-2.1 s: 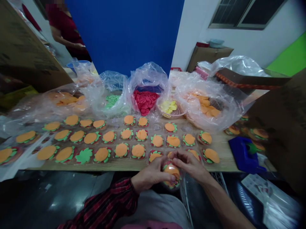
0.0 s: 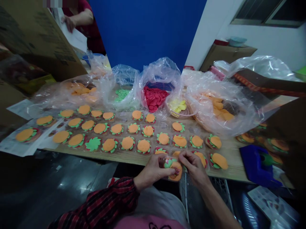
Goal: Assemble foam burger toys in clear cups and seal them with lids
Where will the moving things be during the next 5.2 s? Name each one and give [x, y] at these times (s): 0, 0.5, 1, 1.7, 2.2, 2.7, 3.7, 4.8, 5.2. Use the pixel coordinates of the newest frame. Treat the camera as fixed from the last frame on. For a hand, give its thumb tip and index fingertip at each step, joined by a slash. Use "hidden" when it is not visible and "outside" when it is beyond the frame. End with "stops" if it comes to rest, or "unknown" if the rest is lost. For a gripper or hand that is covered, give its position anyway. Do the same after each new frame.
foam burger in clear clamshell cup: [174, 170] [172, 176] [175, 179] [169, 161] [173, 156] [176, 152] [180, 149] [235, 141] [235, 141]
left hand: [179, 172]/[175, 166] [180, 179]/[174, 170] [177, 187]/[175, 176] [184, 158]/[180, 152] [188, 150]/[186, 148] [195, 150]/[193, 147] [193, 145]/[193, 144] [198, 161]/[196, 163] [195, 160]/[194, 163]
right hand: [179, 155]/[181, 161] [174, 158]/[177, 164] [170, 163]/[173, 168] [282, 182]/[277, 187] [275, 174]/[271, 176] [279, 185]/[272, 188] [205, 161]/[204, 162] [220, 147]/[226, 145] [214, 144]/[225, 140]

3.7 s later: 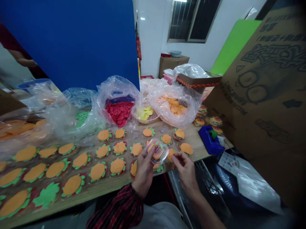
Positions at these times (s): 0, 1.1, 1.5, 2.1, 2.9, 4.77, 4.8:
foam burger in clear clamshell cup: [157, 152] [194, 128] stops
foam burger in clear clamshell cup: [179, 134] [179, 134] [181, 132] [147, 155] [139, 159] [152, 180] [152, 180]
left hand: [156, 147]/[157, 145] [165, 159]/[165, 162] [163, 159]/[163, 162] [131, 150]/[146, 145] [127, 150]/[139, 151] [153, 183]/[151, 178] [152, 183]/[151, 178]
right hand: [170, 156]/[171, 158] [183, 138]/[187, 134] [178, 137]/[185, 130] [147, 164]/[153, 145] [147, 159]/[138, 155] [141, 165]/[147, 168] [141, 165]/[147, 168]

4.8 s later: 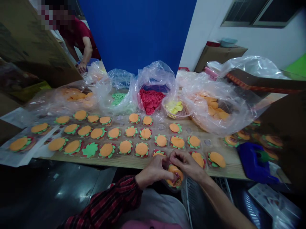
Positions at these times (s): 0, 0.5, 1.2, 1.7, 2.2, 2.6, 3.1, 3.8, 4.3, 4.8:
foam burger in clear clamshell cup: [175, 176] [174, 166] [173, 168] [175, 182] [182, 164] [180, 163] [181, 153] [179, 150] [190, 156] [212, 147]
left hand: [177, 179]/[176, 174] [179, 173]/[178, 160] [177, 171]/[176, 161] [180, 181]/[176, 175] [189, 162]/[186, 157] [184, 156]/[181, 152] [183, 147]/[182, 145] [185, 147]/[184, 144] [197, 155]/[196, 151] [194, 163]/[190, 162]
right hand: [170, 158]/[173, 163] [180, 153]/[181, 159] [181, 153]/[183, 160] [174, 160]/[178, 166] [273, 171]/[270, 176] [273, 171]/[271, 173] unknown

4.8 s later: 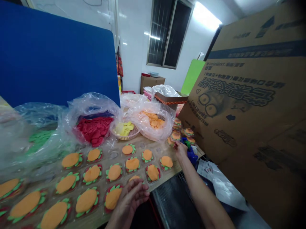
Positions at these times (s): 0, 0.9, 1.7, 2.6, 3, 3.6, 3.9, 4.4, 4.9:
foam burger in clear clamshell cup: [158, 155] [175, 135] stops
foam burger in clear clamshell cup: [166, 162] hidden [134, 190] [121, 184] [123, 188] [131, 195] [136, 208] [133, 195] [136, 214]
left hand: [142, 182]/[142, 182] [144, 187]/[145, 191] [123, 179]/[134, 179] [114, 176]/[123, 175] [120, 190]/[125, 177] [130, 198]/[132, 182] [137, 212]/[141, 191] [134, 200]/[134, 188] [134, 222]/[137, 208]

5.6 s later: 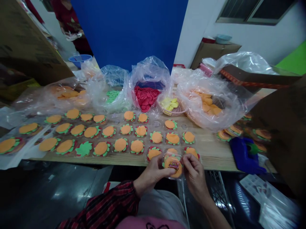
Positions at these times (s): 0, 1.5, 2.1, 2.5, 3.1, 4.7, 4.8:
foam burger in clear clamshell cup: [173, 166] [186, 166] [184, 155] [179, 147] [178, 149] hidden hidden
left hand: [177, 171]/[178, 160] [186, 159]/[184, 156] [185, 149]/[181, 147] [180, 142]/[179, 141] [179, 144]/[178, 143] [196, 175]/[195, 172] [197, 174]/[195, 170]
right hand: [183, 157]/[183, 163] [266, 166]/[262, 169] [268, 167]/[264, 168] [250, 167]/[242, 172] [177, 159]/[177, 162] [194, 128]/[196, 132] [190, 124]/[192, 127]

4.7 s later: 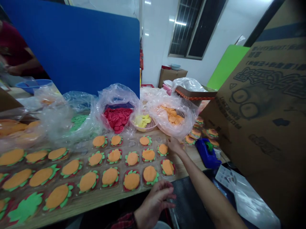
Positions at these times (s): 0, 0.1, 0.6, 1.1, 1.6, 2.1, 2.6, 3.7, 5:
foam burger in clear clamshell cup: [163, 149] [163, 149] [163, 149] [156, 159] [145, 172] [143, 169] [145, 174] [143, 179] [147, 195]
left hand: [172, 189]/[171, 186] [171, 187]/[171, 184] [171, 186]/[170, 182] [151, 164]/[160, 169] [134, 163]/[145, 164] [129, 163]/[145, 161] [147, 181]/[147, 166] [147, 181]/[142, 165] [150, 197]/[151, 182]

